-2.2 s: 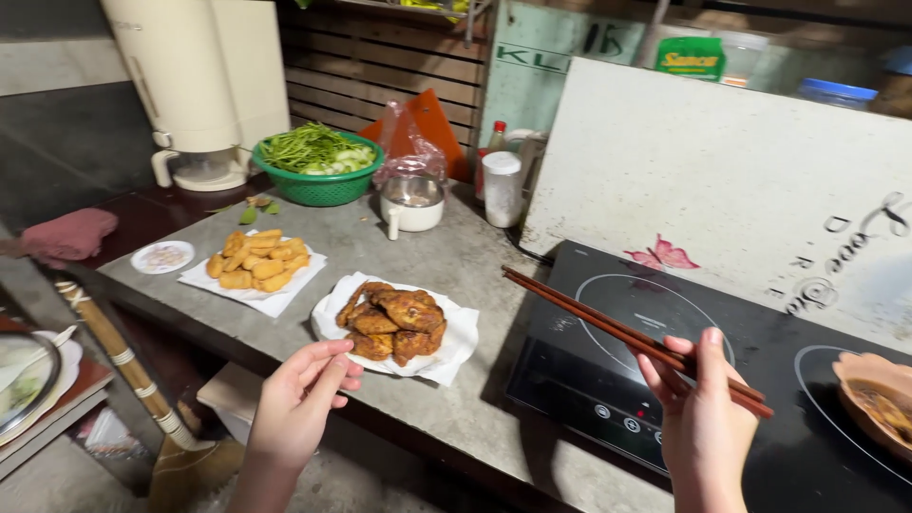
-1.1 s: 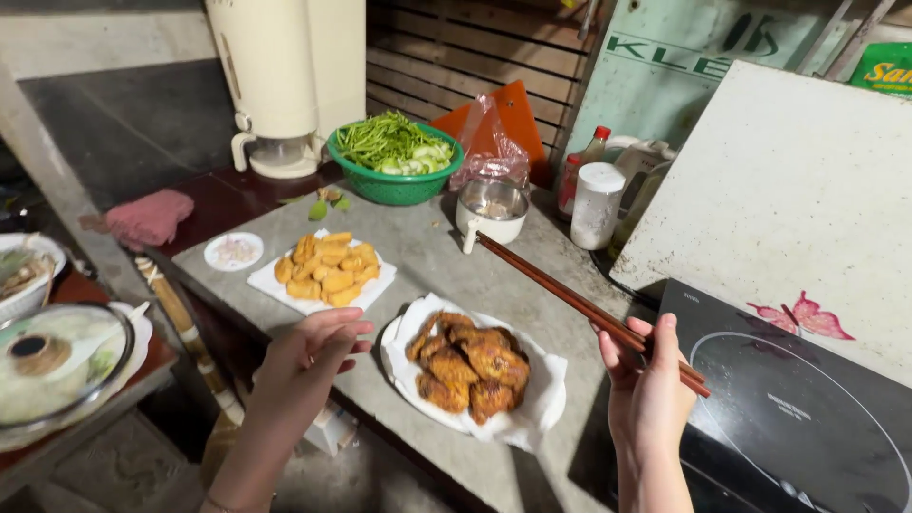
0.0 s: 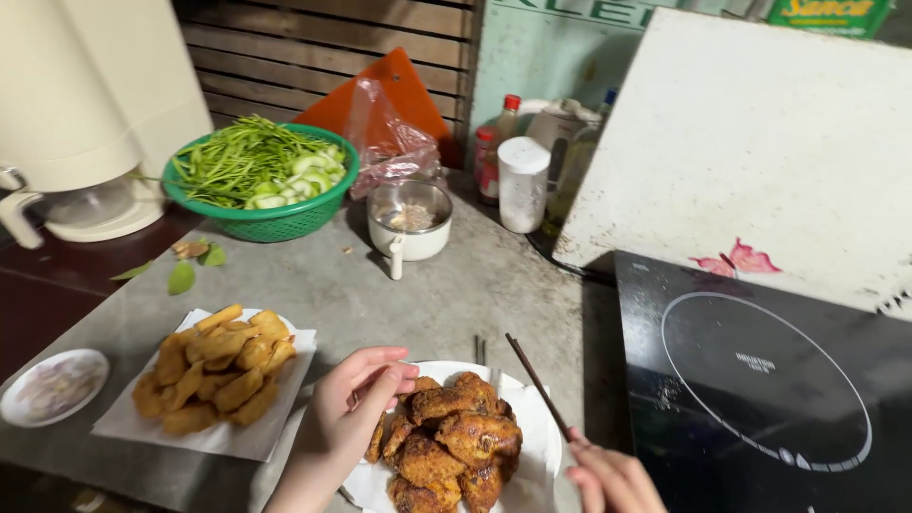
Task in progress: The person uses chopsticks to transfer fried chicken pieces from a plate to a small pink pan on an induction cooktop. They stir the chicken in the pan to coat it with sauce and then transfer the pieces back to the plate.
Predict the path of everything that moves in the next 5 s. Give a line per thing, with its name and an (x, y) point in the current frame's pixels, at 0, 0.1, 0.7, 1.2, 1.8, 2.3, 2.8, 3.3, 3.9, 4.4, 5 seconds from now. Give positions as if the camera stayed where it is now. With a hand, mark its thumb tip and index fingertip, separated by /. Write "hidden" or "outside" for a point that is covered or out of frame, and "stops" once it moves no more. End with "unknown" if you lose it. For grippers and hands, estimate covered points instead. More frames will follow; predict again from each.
pair of brown wooden chopsticks: (556, 416) (550, 433) (532, 446) (534, 437) stops
left hand: (394, 375)/(407, 358) (400, 373)/(414, 355) (389, 375)/(409, 361) (392, 380)/(416, 365) (414, 376)/(440, 363) (423, 395)/(446, 386) (542, 395)/(553, 380) (572, 423)/(576, 398) (549, 410)/(551, 381) (369, 470)/(378, 432) outside/(225, 503)
right hand: (562, 466)/(573, 456) (539, 482)/(555, 469) outside/(528, 471) outside/(558, 450) (640, 499)/(653, 443) (682, 489)/(671, 449) (898, 505)/(869, 458) outside (891, 464)/(853, 430) (679, 386)/(649, 366) (557, 357)/(531, 341)

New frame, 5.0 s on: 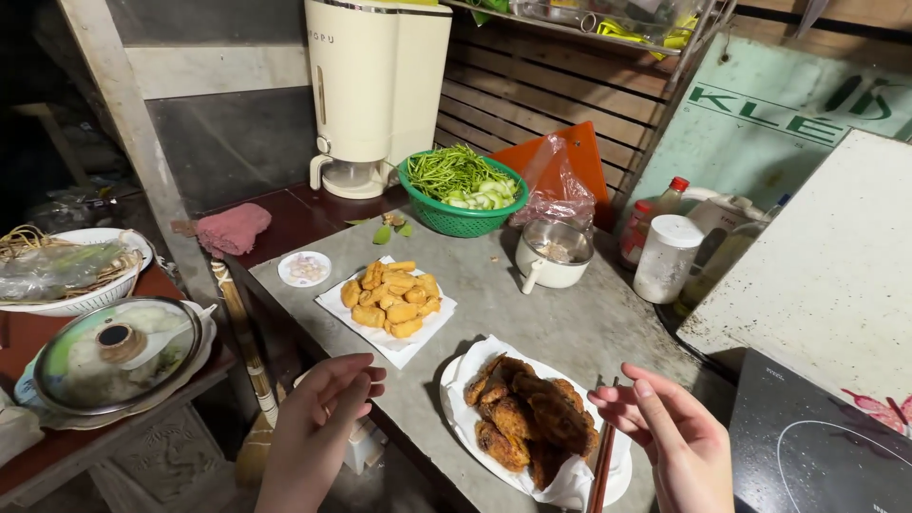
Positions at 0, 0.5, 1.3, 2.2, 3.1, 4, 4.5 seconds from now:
left hand: (363, 385)/(374, 366) (373, 380)/(382, 364) (367, 344)/(381, 332) (389, 305)/(398, 296) (435, 293)/(445, 284) (478, 337)/(490, 330) (481, 326)/(493, 319)
right hand: (648, 391)/(627, 372) (640, 408)/(622, 393) (605, 373)/(589, 358) (624, 323)/(608, 313) (656, 336)/(638, 327) (724, 424)/(699, 410) (732, 417)/(710, 403)

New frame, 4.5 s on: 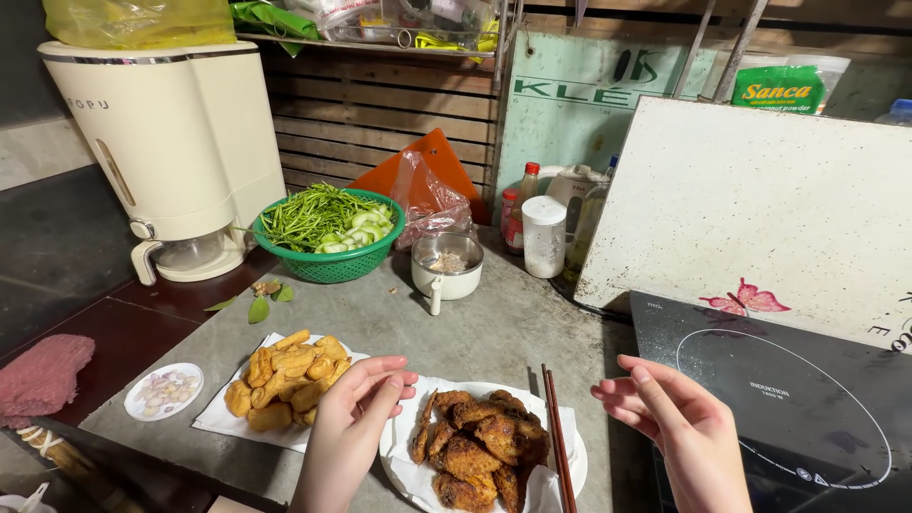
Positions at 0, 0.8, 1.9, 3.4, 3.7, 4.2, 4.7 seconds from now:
left hand: (396, 383)/(406, 368) (350, 405)/(362, 384) (330, 405)/(343, 385) (363, 374)/(377, 352) (360, 364)/(373, 344) stops
right hand: (641, 372)/(620, 364) (595, 369)/(573, 363) (568, 353)/(551, 351) (606, 321)/(585, 315) (598, 310)/(579, 305) (600, 311)/(583, 306) (601, 317)/(582, 312)

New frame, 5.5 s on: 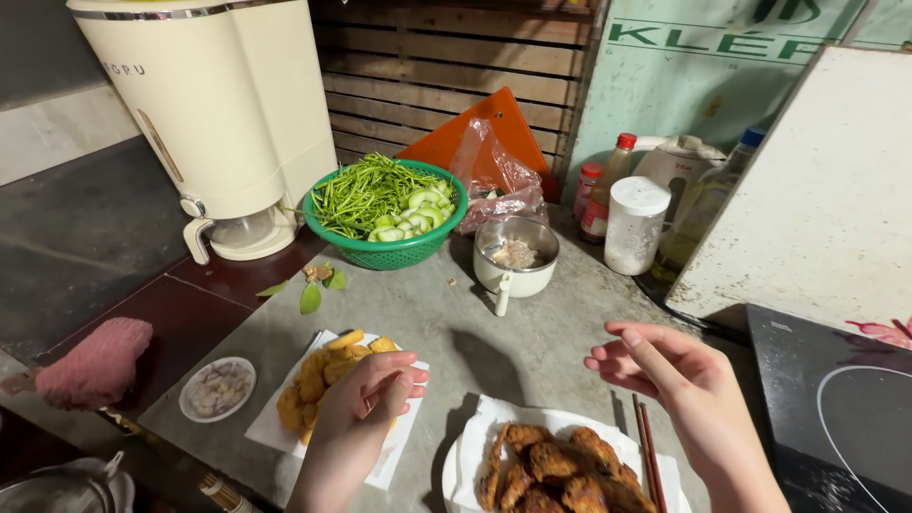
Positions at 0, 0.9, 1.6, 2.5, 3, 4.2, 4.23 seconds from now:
pair of brown wooden chopsticks: (653, 475) (653, 475) (653, 475) (653, 475) (653, 475) outside outside
left hand: (406, 382)/(417, 367) (448, 326)/(458, 315) (397, 414)/(417, 394) outside outside outside outside
right hand: (636, 334)/(610, 332) (686, 336)/(654, 337) outside/(702, 488) outside outside outside outside

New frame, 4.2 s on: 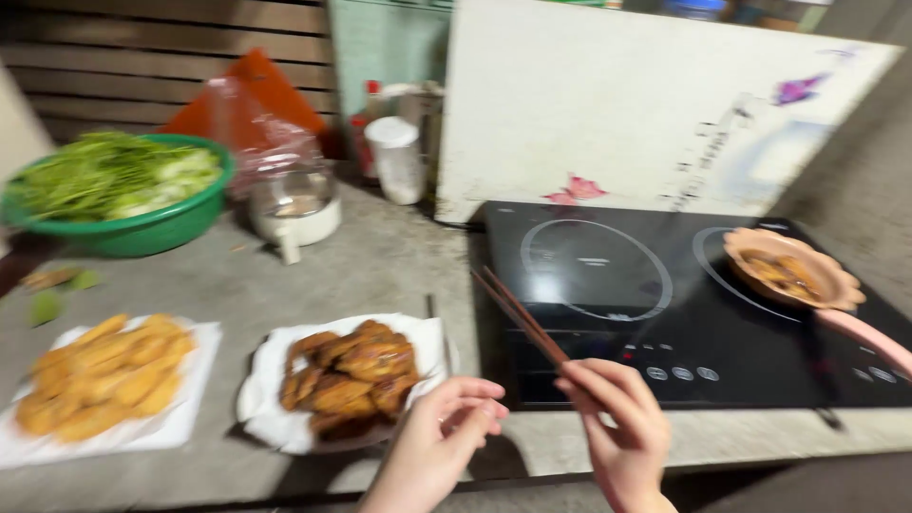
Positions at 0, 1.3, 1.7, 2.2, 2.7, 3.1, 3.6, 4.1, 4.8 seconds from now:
pair of brown wooden chopsticks: (542, 339) outside (884, 307) outside (907, 298) (882, 297) (870, 280) (871, 283) (896, 295)
slender fried chicken wing tip: hidden (871, 270) (858, 262) (837, 266) (821, 265) (805, 263) (809, 263) (847, 263) (909, 253)
left hand: (490, 414)/(501, 401) (814, 347)/(813, 344) (783, 331)/(783, 326) (777, 323)/(777, 319) (759, 323)/(758, 318) (759, 324)/(758, 316) (761, 295)/(755, 286) (753, 300)/(740, 290) (758, 298)/(745, 288)
right hand: (565, 396)/(567, 374) outside outside/(906, 309) outside outside outside outside/(904, 275) (904, 280)/(893, 280) outside

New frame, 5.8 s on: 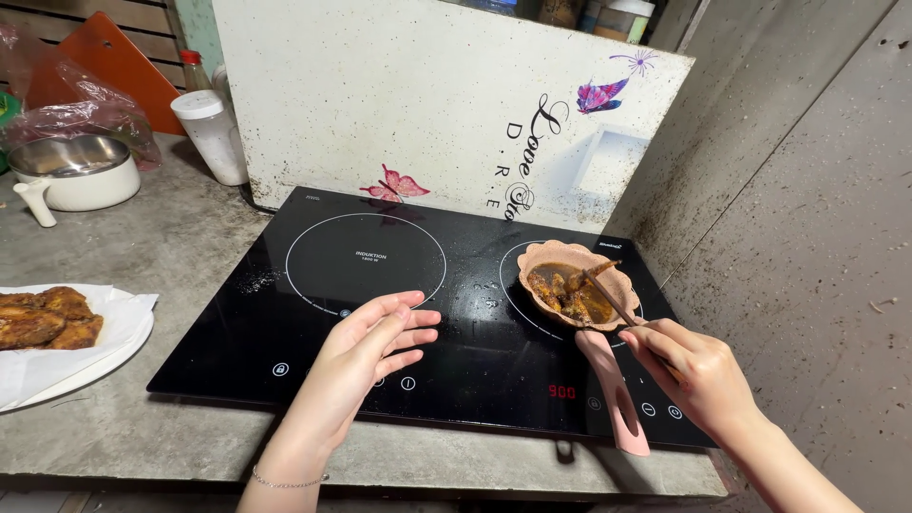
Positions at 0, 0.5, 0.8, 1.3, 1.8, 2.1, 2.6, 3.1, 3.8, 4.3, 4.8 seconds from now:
pair of brown wooden chopsticks: (633, 323) (629, 317) (557, 266) (153, 304) (177, 338) (263, 320) (277, 317) (247, 318) (493, 299) (670, 331) (685, 328)
slender fried chicken wing tip: (590, 272) (582, 271) (452, 196) (46, 244) (86, 321) (132, 328) (147, 322) (112, 335) (112, 339) stops
left hand: (403, 312)/(424, 299) (354, 287)/(382, 276) (242, 305)/(275, 287) outside outside outside outside outside (126, 283)/(172, 273) (315, 281)/(339, 273) (354, 305)/(370, 294)
right hand: (635, 345)/(632, 333) (633, 339)/(632, 327) (566, 297)/(562, 276) (157, 315)/(155, 309) (183, 328)/(187, 339) (290, 291)/(280, 314) (304, 288)/(294, 312) (269, 288)/(265, 312) (580, 307)/(566, 318) (690, 320)/(686, 330) (719, 313)/(707, 329)

